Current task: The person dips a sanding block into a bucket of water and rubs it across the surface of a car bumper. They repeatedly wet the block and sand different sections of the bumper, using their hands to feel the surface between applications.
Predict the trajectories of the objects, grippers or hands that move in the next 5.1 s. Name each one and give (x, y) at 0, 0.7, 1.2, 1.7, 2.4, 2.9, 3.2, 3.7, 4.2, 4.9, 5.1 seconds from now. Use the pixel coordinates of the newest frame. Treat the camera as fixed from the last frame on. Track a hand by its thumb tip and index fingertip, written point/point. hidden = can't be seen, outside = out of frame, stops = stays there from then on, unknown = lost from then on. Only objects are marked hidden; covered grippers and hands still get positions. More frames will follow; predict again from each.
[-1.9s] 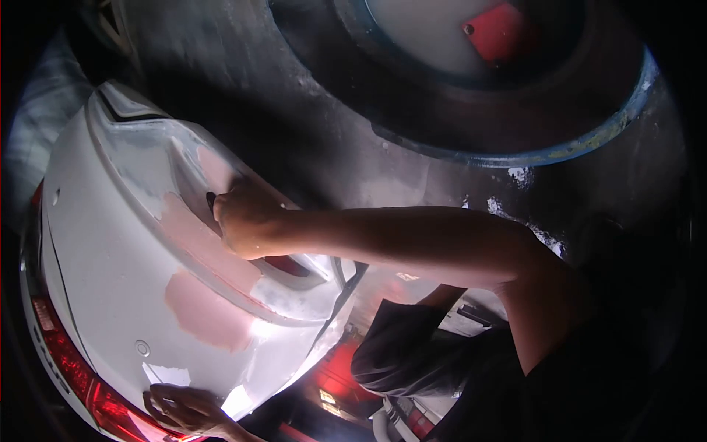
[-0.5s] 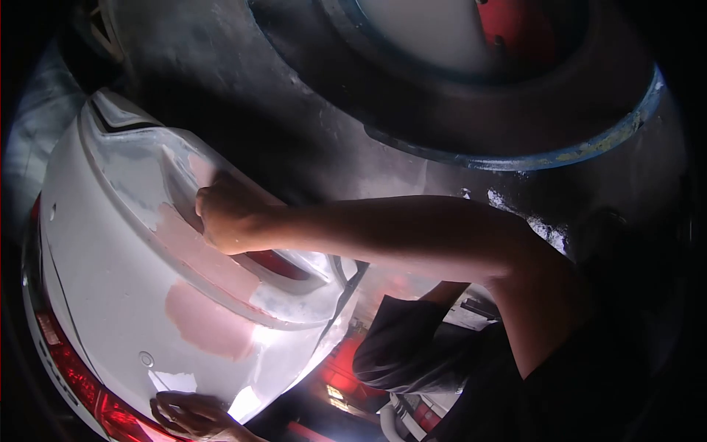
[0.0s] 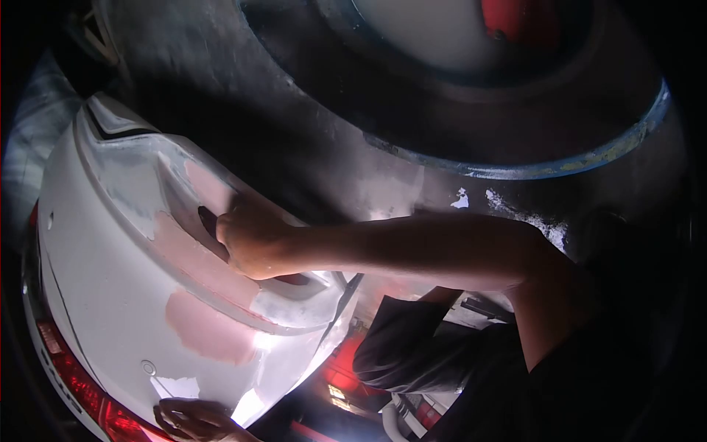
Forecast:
dark folded sandpaper: (218, 232) (229, 248) (238, 260) (251, 278) (227, 266) (210, 247) (223, 256) (242, 266) (216, 252) (249, 270) (172, 253)
left hand: (176, 404)/(158, 400) (189, 403)/(163, 396) (188, 397)/(163, 392) (192, 418)/(169, 410) (183, 411)/(173, 414) (197, 422)/(169, 412) (196, 422)/(169, 411) (197, 421)/(172, 410) (197, 421)/(171, 411) (195, 420)/(168, 410) (184, 417)/(169, 414)
right hand: (239, 244)/(235, 240) (239, 236)/(235, 241) (248, 266)/(238, 250) (265, 288)/(248, 267) (246, 273)/(224, 255) (231, 256)/(214, 242) (253, 270)/(231, 252) (259, 273)/(236, 258) (240, 262)/(216, 245) (255, 282)/(238, 250) (243, 248)/(191, 236)

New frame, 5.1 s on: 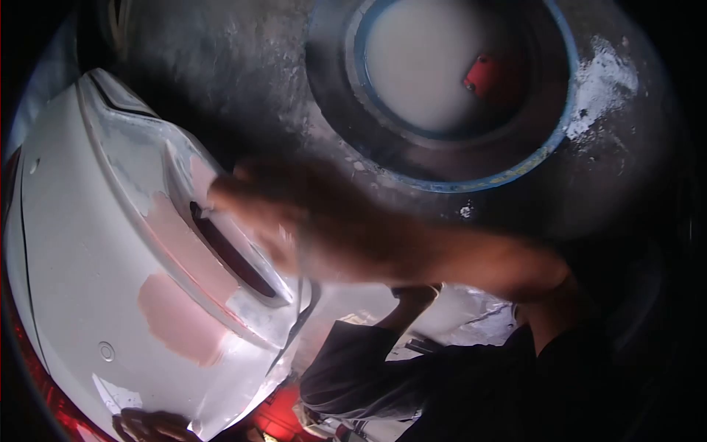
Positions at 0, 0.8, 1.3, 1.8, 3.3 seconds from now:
dark folded sandpaper: (207, 209) (200, 216) (188, 220) (209, 242) (186, 177)
left hand: (139, 417)/(121, 412) (163, 428)/(136, 416) (148, 420)/(127, 416) (141, 422)/(126, 419) (149, 424)/(122, 412)
right hand: (270, 219)/(234, 196) (231, 216)/(215, 205) (207, 244)/(198, 214) (216, 254)/(206, 228) (204, 195)/(197, 181)

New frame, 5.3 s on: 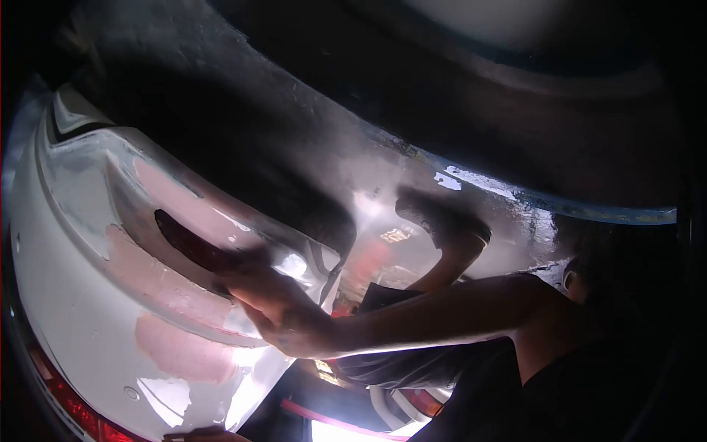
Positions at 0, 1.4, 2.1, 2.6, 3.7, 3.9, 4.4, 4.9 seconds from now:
dark folded sandpaper: (221, 286) (191, 272) (181, 271) (147, 249) (137, 243) (152, 263) (119, 221) (126, 225)
right hand: (232, 293)/(210, 274) (223, 288)/(202, 276) (197, 281)/(179, 266) (186, 267)/(167, 258) (166, 260)/(153, 248) (168, 266)/(151, 254) (143, 223)/(130, 212) (153, 239)/(135, 224)

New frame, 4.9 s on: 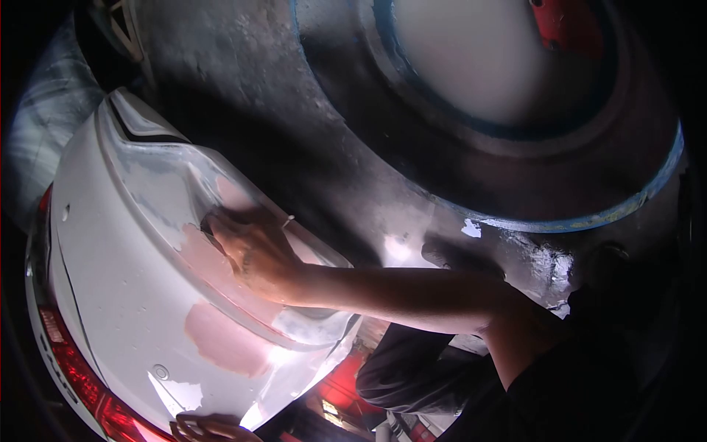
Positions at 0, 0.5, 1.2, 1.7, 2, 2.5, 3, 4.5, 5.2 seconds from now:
dark folded sandpaper: (207, 225) (193, 221) (176, 202) (196, 239) (193, 222) (179, 188) (181, 196) (234, 224) (240, 220)
right hand: (229, 241)/(215, 227) (220, 234)/(196, 207) (209, 230)/(186, 201) (213, 233)/(199, 217) (207, 225)/(194, 200) (202, 217)/(197, 207) (200, 204)/(191, 190) (251, 233)/(245, 227) (253, 237)/(244, 212)

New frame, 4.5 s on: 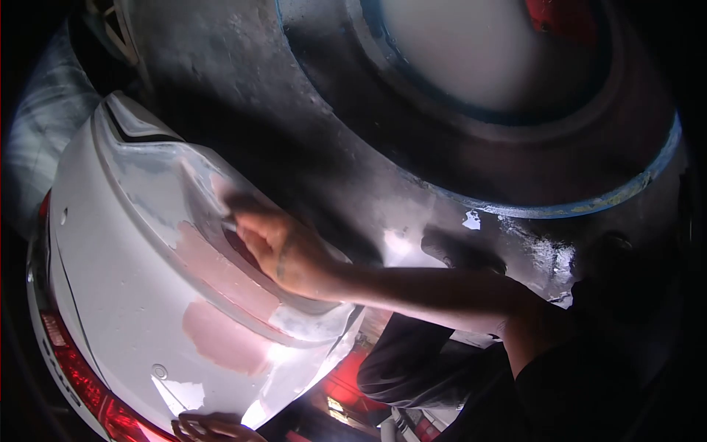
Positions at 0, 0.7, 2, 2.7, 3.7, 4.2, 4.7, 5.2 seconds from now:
dark folded sandpaper: (228, 220) (234, 216) (232, 257) (223, 254) (215, 225) (203, 226) (206, 234) (218, 248)
right hand: (245, 228)/(239, 223) (247, 232)/(238, 208) (250, 274)/(233, 250) (248, 275)/(234, 244) (237, 236)/(219, 219) (225, 256)/(218, 225) (226, 254)/(221, 223) (232, 261)/(223, 235)

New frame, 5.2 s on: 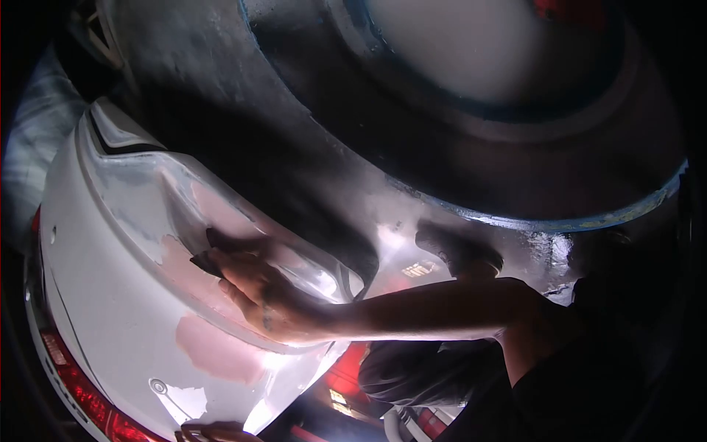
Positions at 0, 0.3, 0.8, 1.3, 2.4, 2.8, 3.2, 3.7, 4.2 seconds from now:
dark folded sandpaper: (203, 263) (200, 263) (202, 262) (192, 251) (218, 286) (198, 266) (196, 259) (267, 315) (280, 310)
left hand: (196, 430)/(186, 426) (184, 419)/(196, 425) (199, 429)/(187, 425) (201, 430)/(186, 428) (199, 428)/(185, 426) (195, 428)/(183, 424) (202, 432)/(180, 426) stops
right hand: (218, 276)/(207, 250) (219, 279)/(210, 252) (223, 282)/(211, 252) (217, 276)/(208, 246) (238, 301)/(215, 269) (219, 278)/(202, 247) (222, 283)/(205, 256) (279, 311)/(260, 282) (289, 330)/(273, 298)

